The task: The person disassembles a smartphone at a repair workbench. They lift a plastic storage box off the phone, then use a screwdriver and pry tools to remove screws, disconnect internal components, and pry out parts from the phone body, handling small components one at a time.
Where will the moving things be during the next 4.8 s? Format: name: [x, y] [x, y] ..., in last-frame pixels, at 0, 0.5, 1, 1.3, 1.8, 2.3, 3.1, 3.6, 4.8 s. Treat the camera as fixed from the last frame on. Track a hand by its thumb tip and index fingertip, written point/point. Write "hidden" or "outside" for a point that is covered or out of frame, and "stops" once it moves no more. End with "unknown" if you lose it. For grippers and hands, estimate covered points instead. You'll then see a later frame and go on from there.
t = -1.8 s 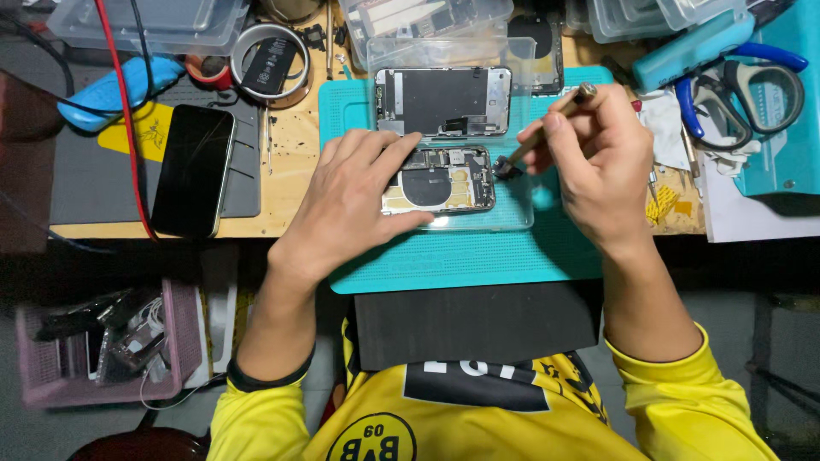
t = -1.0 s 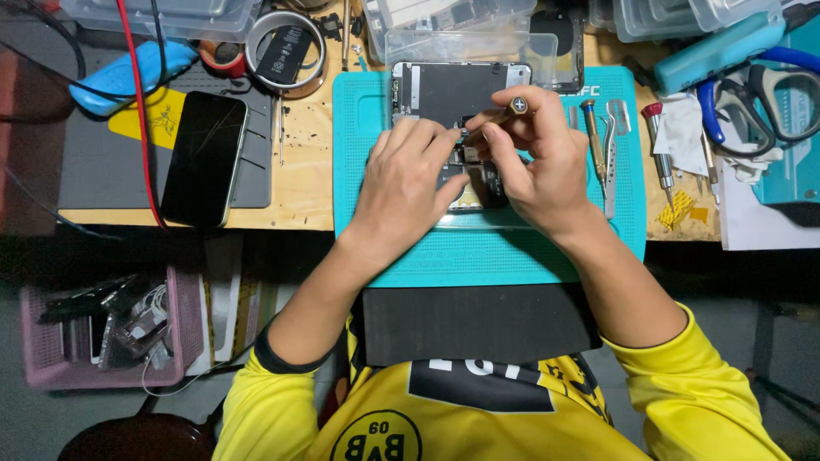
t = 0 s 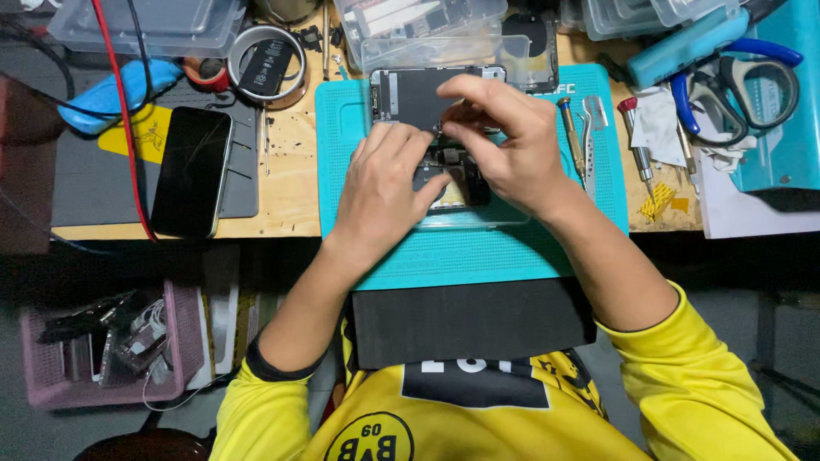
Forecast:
left hand: [445, 182]/[432, 139] [442, 184]/[431, 137] [444, 182]/[427, 173] [448, 181]/[429, 171] stops
right hand: [446, 121]/[448, 93] [446, 125]/[459, 73] [452, 125]/[459, 77] [452, 121]/[460, 71] [445, 135]/[448, 72] [445, 130]/[446, 64] [439, 133]/[450, 62] [439, 132]/[451, 59] [445, 137]/[445, 68]

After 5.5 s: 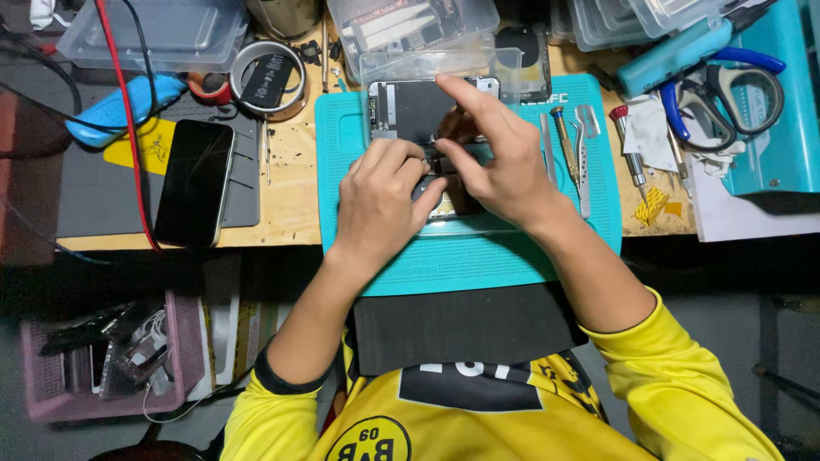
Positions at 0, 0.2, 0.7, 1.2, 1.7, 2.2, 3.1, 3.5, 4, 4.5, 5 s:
bronze precision screwdriver with dark cap: [450, 122] [453, 124] [450, 126] [453, 127] [470, 121] [416, 133] [552, 138] [541, 170] stops
gold precision screwdriver with blue cap: [566, 147] [566, 147] [566, 147] [566, 147] [566, 147] [566, 147] [559, 131] [556, 126] [578, 103] [431, 138] [406, 151]
left hand: [441, 183]/[423, 175] [438, 185]/[420, 177] [438, 186]/[423, 176] [437, 185]/[422, 173] [438, 180]/[424, 155] [408, 210]/[368, 147] [424, 207]/[403, 145] [430, 197]/[415, 139] [408, 182]/[391, 141] [418, 196]/[400, 148] [414, 195]/[401, 160]
right hand: [440, 142]/[441, 76] [438, 142]/[449, 73] [440, 146]/[452, 77] [438, 150]/[454, 77] [466, 137]/[489, 70] [418, 151]/[416, 86] [548, 156]/[575, 79] [547, 146]/[563, 130] [578, 102]/[598, 117] [437, 146]/[440, 100] [419, 156]/[410, 121]

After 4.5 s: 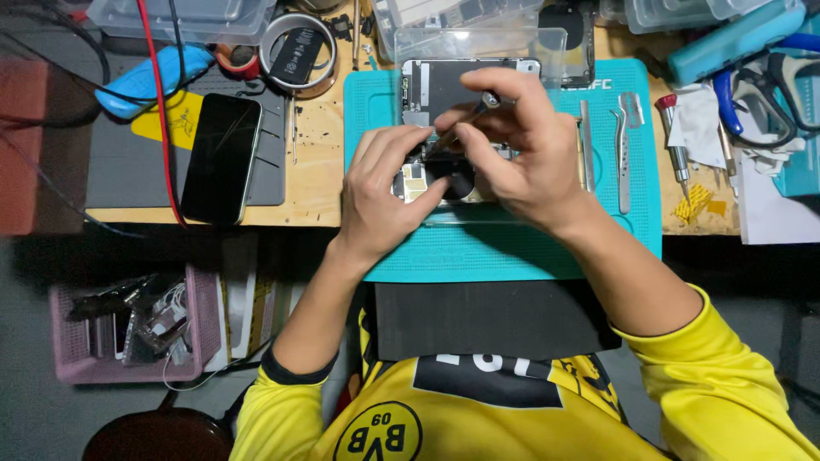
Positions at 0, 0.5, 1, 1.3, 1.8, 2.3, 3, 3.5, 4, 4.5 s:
gold precision screwdriver with blue cap: [464, 122] [437, 134] [433, 132] [436, 129] [423, 132] [423, 130] [424, 134] [413, 136] [412, 134] [420, 128]
left hand: [443, 182]/[428, 131] [439, 180]/[428, 144] [442, 179]/[429, 149] [436, 180]/[423, 126] [440, 178]/[421, 130] [439, 179]/[424, 134] [433, 177]/[423, 145] [436, 174]/[417, 136] [434, 171]/[416, 126] [431, 175]/[416, 126]
right hand: [467, 131]/[474, 81] [448, 140]/[443, 103] [438, 138]/[432, 101] [420, 137]/[424, 102] [446, 144]/[420, 101] [418, 142]/[415, 88] [428, 139]/[411, 108] [425, 150]/[389, 104] [410, 151]/[395, 99] [418, 136]/[402, 86]

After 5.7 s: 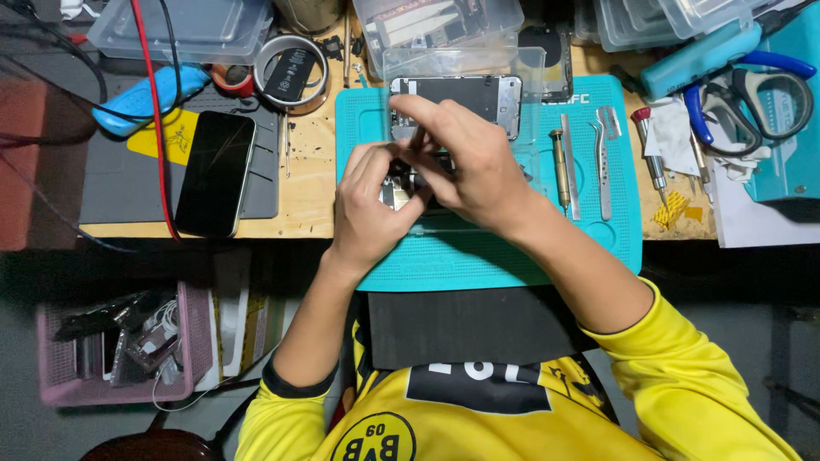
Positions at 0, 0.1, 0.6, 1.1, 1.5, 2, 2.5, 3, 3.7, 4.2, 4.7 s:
gold precision screwdriver with blue cap: [415, 137] [404, 141] [410, 137] [418, 136] [412, 136] [412, 135] [414, 136] [414, 136] [423, 126] [565, 105] [589, 100]
left hand: [420, 188]/[406, 152] [420, 188]/[404, 150] [420, 188]/[407, 145] [429, 188]/[398, 124] [428, 187]/[399, 126] [427, 187]/[400, 127] [424, 188]/[399, 128] [428, 189]/[399, 127] [411, 188]/[386, 127] [426, 165]/[426, 128] [462, 187]/[459, 151]
right hand: [408, 153]/[395, 98] [415, 162]/[392, 114] [412, 155]/[397, 96] [415, 153]/[417, 84] [416, 159]/[417, 81] [414, 154]/[407, 96] [415, 155]/[406, 92] [414, 153]/[411, 94] [416, 156]/[416, 73] [548, 122]/[553, 102] [565, 112]/[563, 108]

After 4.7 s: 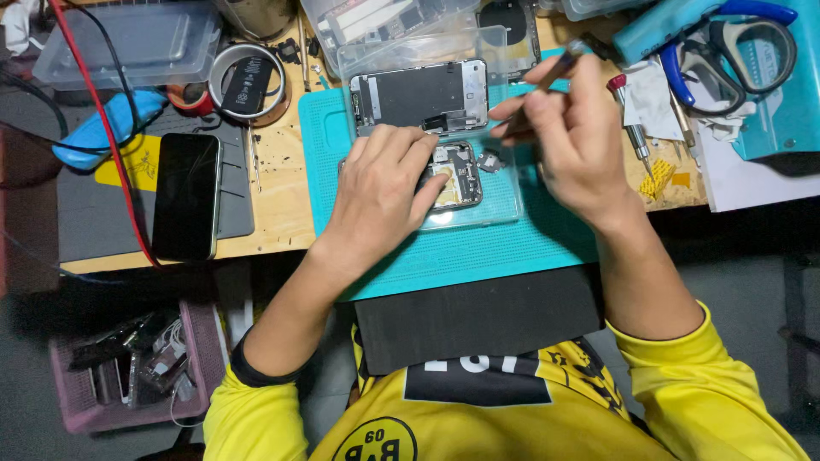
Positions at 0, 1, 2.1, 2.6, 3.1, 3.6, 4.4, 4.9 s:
opened smartphone body: [422, 179] [415, 181] [421, 181] [403, 143] [415, 128] [429, 140] stops
gold precision screwdriver with blue cap: [543, 85] [533, 105] stops
curved metal tweezers: hidden hidden [509, 114] [479, 138] [485, 126] [498, 154] [501, 157] [507, 154]
left hand: [442, 179]/[435, 143] [385, 197]/[352, 142] [395, 193]/[375, 127] [398, 115]/[350, 50] [430, 140]/[430, 114] [437, 150]/[436, 117] stops
right hand: [537, 90]/[535, 86] [573, 111]/[592, 105] [481, 119]/[477, 121] [451, 149]/[459, 152] [500, 117]/[475, 119] [514, 165]/[498, 149] [514, 165]/[497, 154] [508, 155]/[499, 148]

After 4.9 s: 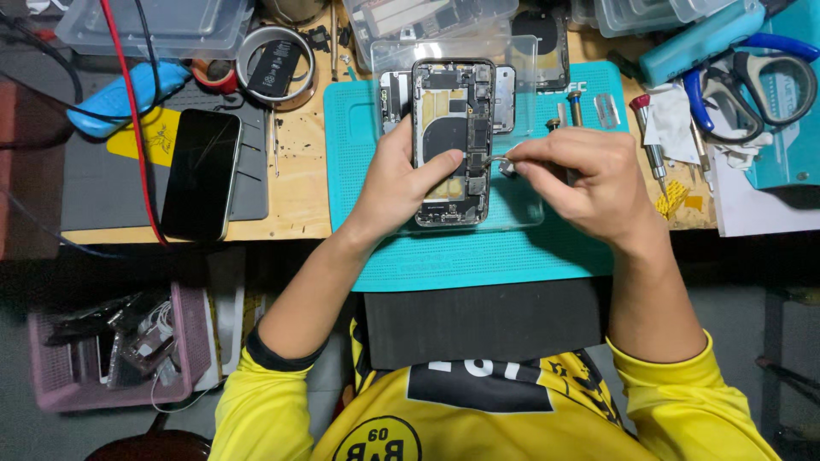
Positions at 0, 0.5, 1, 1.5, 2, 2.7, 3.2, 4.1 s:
curved metal tweezers: [528, 161] [530, 168] [539, 155] [536, 139] [535, 139] [518, 133] [537, 137] [520, 134]
left hand: [459, 155]/[461, 119] [458, 153]/[459, 117] [459, 152]/[461, 118] [467, 156]/[467, 131] [469, 158]/[469, 133] [461, 154]/[466, 133] stops
right hand: [525, 163]/[518, 155] [524, 170]/[514, 161] [533, 159]/[529, 141] [530, 142]/[532, 128] [525, 143]/[525, 128] [509, 138]/[515, 127] [530, 137]/[535, 129] [518, 133]/[527, 129]

